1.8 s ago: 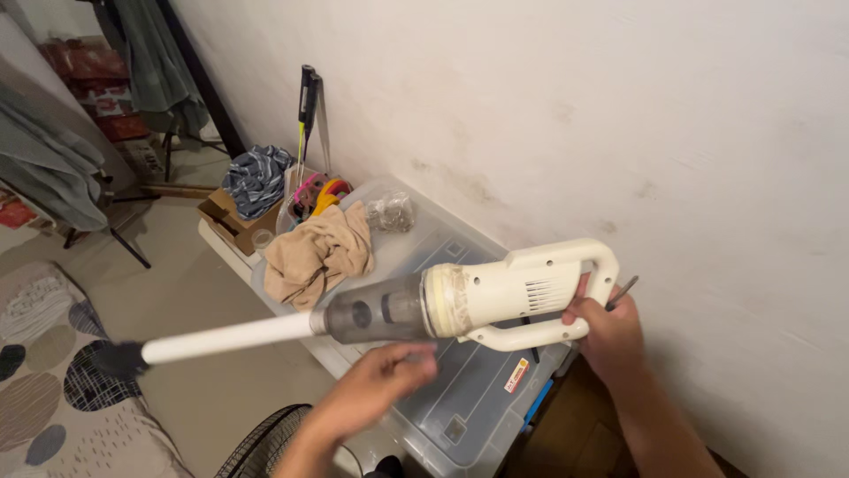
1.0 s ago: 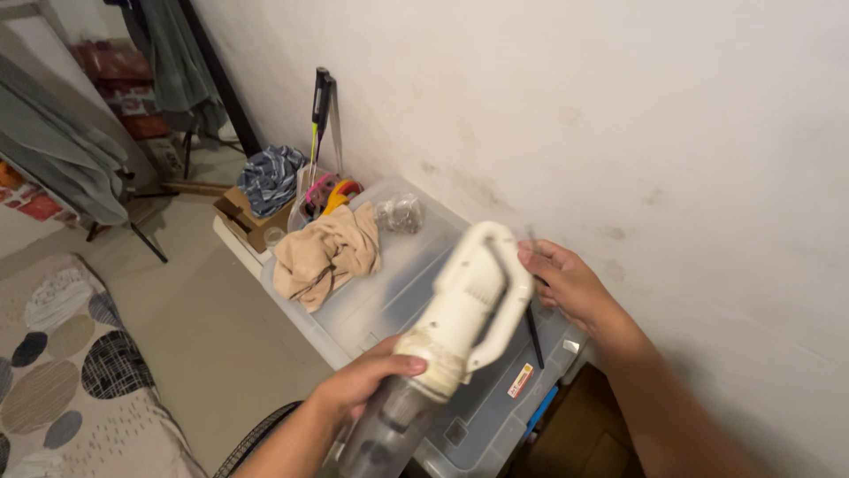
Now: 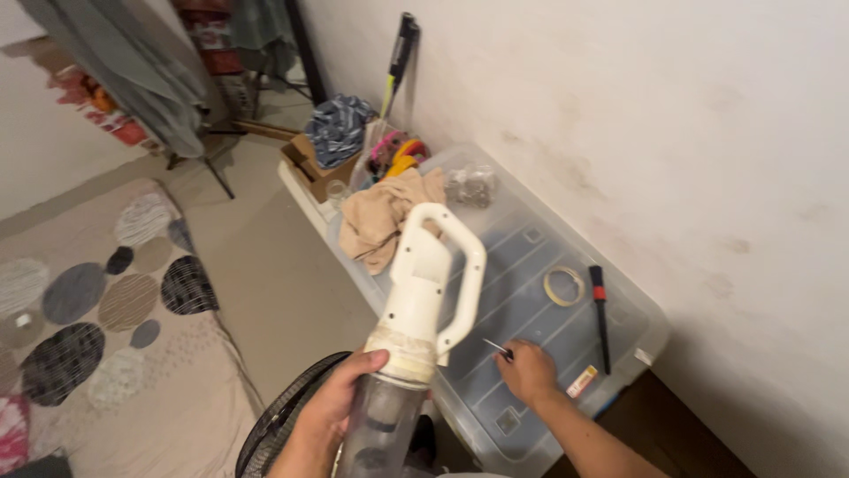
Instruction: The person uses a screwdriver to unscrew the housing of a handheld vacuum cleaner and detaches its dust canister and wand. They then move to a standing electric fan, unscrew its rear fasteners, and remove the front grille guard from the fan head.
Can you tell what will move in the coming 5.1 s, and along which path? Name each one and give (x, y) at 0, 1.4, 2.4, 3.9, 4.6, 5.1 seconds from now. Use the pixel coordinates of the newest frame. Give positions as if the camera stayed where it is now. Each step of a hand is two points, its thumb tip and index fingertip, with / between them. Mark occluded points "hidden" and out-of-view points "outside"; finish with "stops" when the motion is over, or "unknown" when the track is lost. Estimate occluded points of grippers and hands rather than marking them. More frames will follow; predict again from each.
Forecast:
white handheld vacuum cleaner: (398, 372) (460, 400) (492, 394) stops
small black-grip screwdriver: (507, 353) (586, 289) (558, 265) (568, 294) (573, 300) (576, 300)
left hand: (382, 353)/(416, 343) (443, 414)/(493, 354) (491, 388)/(504, 363) (491, 392)/(510, 354) (494, 395)/(516, 359) (493, 391)/(508, 355)
right hand: (494, 352)/(503, 352) (560, 305)/(567, 314) (551, 286)/(573, 284) (612, 324)/(591, 303) (629, 334)/(605, 303) (602, 320)/(622, 331)

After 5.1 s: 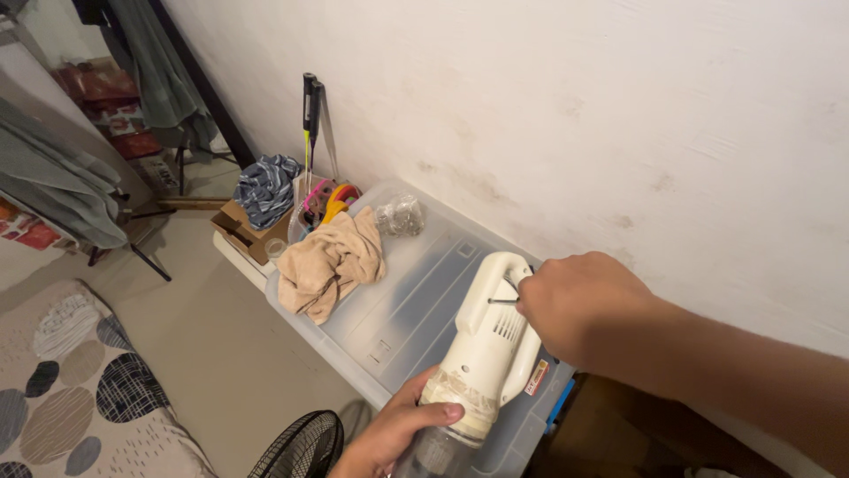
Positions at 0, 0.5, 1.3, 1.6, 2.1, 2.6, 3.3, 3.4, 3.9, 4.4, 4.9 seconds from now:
white handheld vacuum cleaner: (458, 409) (459, 408) (463, 411) (454, 397) (452, 405) (458, 447) (477, 449) (478, 447) (481, 448) stops
small black-grip screwdriver: (509, 301) (510, 300) (515, 303) (521, 302) (537, 299) (545, 317) (543, 329) (542, 327) (540, 333) (529, 343) (532, 338)
left hand: (457, 409)/(468, 370) (456, 405)/(466, 368) (462, 412)/(475, 369) (453, 399)/(465, 359) (442, 398)/(468, 366) (433, 429)/(467, 417) (458, 425)/(478, 428) (459, 424)/(480, 430) (459, 427)/(479, 428) (467, 432)/(491, 425) (467, 427)/(492, 419)
right hand: (535, 314)/(555, 319) (538, 321)/(548, 314) (553, 324)/(546, 309) (530, 323)/(538, 313) (542, 321)/(543, 300) (548, 330)/(543, 311) (556, 339)/(551, 336) (556, 337)/(551, 333) (561, 342)/(554, 336) (567, 349)/(561, 345) (585, 338)/(560, 318)

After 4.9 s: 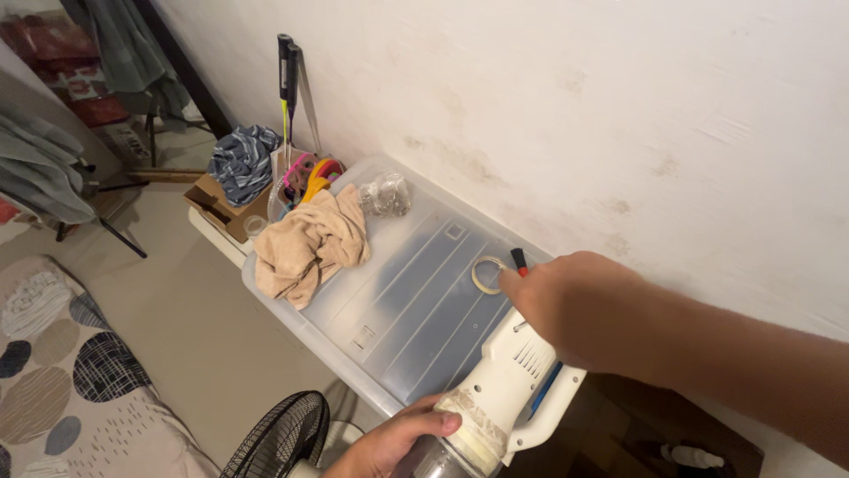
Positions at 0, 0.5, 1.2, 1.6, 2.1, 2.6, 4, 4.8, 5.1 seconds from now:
white handheld vacuum cleaner: (471, 428) (471, 427) (472, 428) (472, 427) (472, 426) (470, 424) (470, 414) (469, 414) (459, 392)
small black-grip screwdriver: (521, 325) (521, 327) (526, 330) (531, 327) (530, 326) (528, 330) (530, 319) (528, 319) (543, 292)
left hand: (453, 414)/(478, 403) (455, 416)/(488, 404) (456, 415)/(481, 404) (457, 417)/(481, 402) (456, 417)/(483, 400) (451, 415)/(467, 400) (454, 407)/(474, 388) (456, 407)/(479, 385) (449, 388)/(468, 372)
right hand: (576, 326)/(550, 305) (563, 328)/(568, 327) (574, 332)/(564, 322) (560, 327)/(566, 323) (579, 327)/(557, 319) (562, 335)/(570, 334) (558, 319)/(545, 303) (563, 317)/(543, 299) (539, 303)/(541, 293)

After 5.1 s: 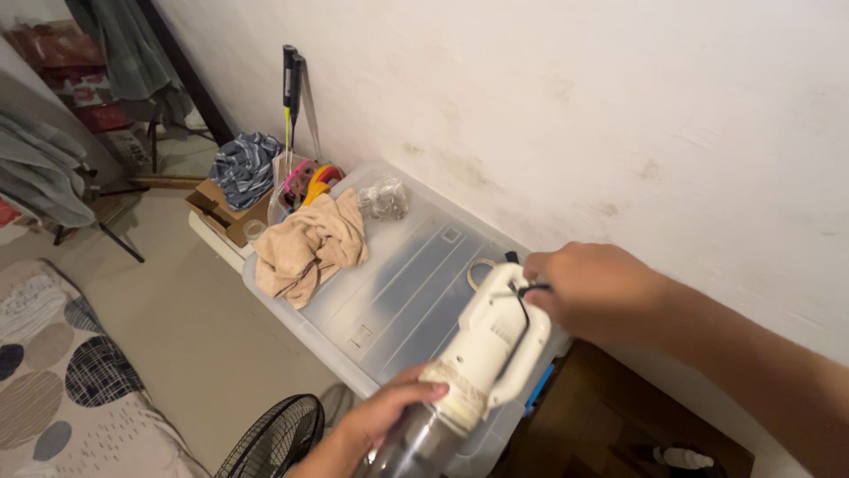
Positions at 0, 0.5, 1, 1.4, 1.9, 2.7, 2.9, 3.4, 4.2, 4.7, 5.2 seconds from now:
white handheld vacuum cleaner: (454, 392) (433, 360) (418, 363) (423, 351) (429, 332) (390, 340) (391, 341) (392, 334) (344, 327) (326, 335) (333, 349)
small black-grip screwdriver: (533, 288) (519, 294) (504, 338) hidden hidden (523, 334) stops
left hand: (443, 387)/(462, 373) (422, 343)/(441, 351) (434, 354)/(431, 341) (443, 364)/(430, 327) (441, 363)/(423, 299) (409, 346)/(402, 349) (406, 344)/(388, 344) (424, 298)/(416, 267) (356, 327)/(350, 315) (328, 332)/(328, 330) (335, 346)/(336, 344)
right hand: (531, 301)/(533, 292) (512, 285)/(505, 295) (494, 330)/(498, 343) (510, 294)/(490, 300) (494, 303)/(476, 297) (462, 327)/(469, 328) (460, 321)/(467, 329) (468, 312)/(468, 340) (489, 344)/(489, 336) (484, 348)/(486, 349) (494, 340)/(494, 338)

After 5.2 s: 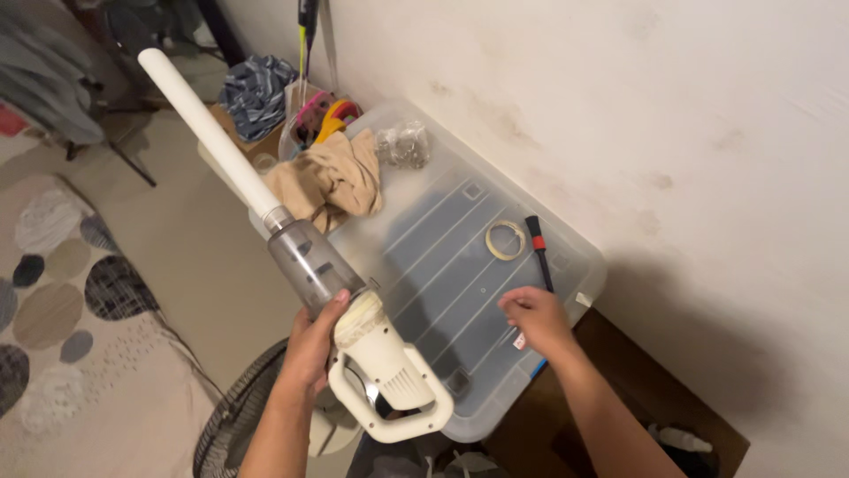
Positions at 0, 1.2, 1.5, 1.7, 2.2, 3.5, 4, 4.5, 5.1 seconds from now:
white handheld vacuum cleaner: (340, 297) (397, 274) (399, 276) (400, 276) (396, 277) (381, 295) (375, 299) (372, 286) (375, 290)
small black-grip screwdriver: (505, 333) (505, 333) (505, 333) (505, 333) (505, 333) (520, 315) (525, 322) (563, 296) (549, 350)
left hand: (341, 295)/(343, 292) (404, 270)/(404, 264) (406, 271)/(407, 264) (408, 272)/(408, 264) (402, 269)/(410, 266) (380, 290)/(397, 287) (373, 294)/(399, 296) (374, 284)/(387, 278) (378, 282)/(389, 281)
right hand: (504, 303)/(503, 301) (508, 360)/(506, 355) (513, 365)/(510, 358) (513, 365)/(512, 356) (524, 359)/(517, 347) (528, 323)/(518, 318) (538, 327)/(522, 319) (570, 293)/(554, 268) (552, 351)/(539, 331)

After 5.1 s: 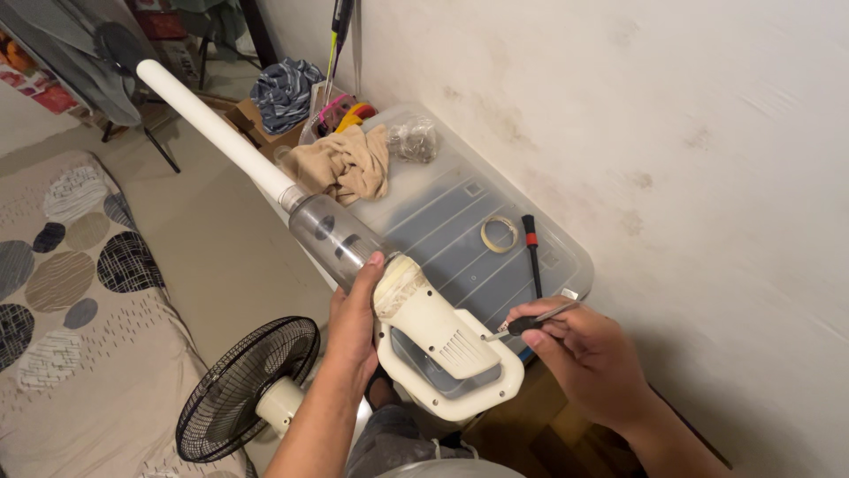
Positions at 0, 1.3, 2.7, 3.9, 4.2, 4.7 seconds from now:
white handheld vacuum cleaner: (371, 267) (377, 266) (389, 265) (393, 275) (388, 274) (384, 269)
small black-grip screwdriver: (525, 324) (524, 334) (538, 346) (518, 342) (516, 338) (507, 333)
left hand: (375, 258)/(386, 263) (384, 259)/(389, 260) (395, 258)/(403, 259) (407, 271)/(390, 263) (400, 269)/(391, 259) (394, 264)/(391, 256)
right hand: (532, 337)/(522, 317) (521, 348)/(548, 372) (527, 361)/(516, 340) (560, 358)/(539, 332) (558, 354)/(545, 340) (554, 353)/(541, 336)

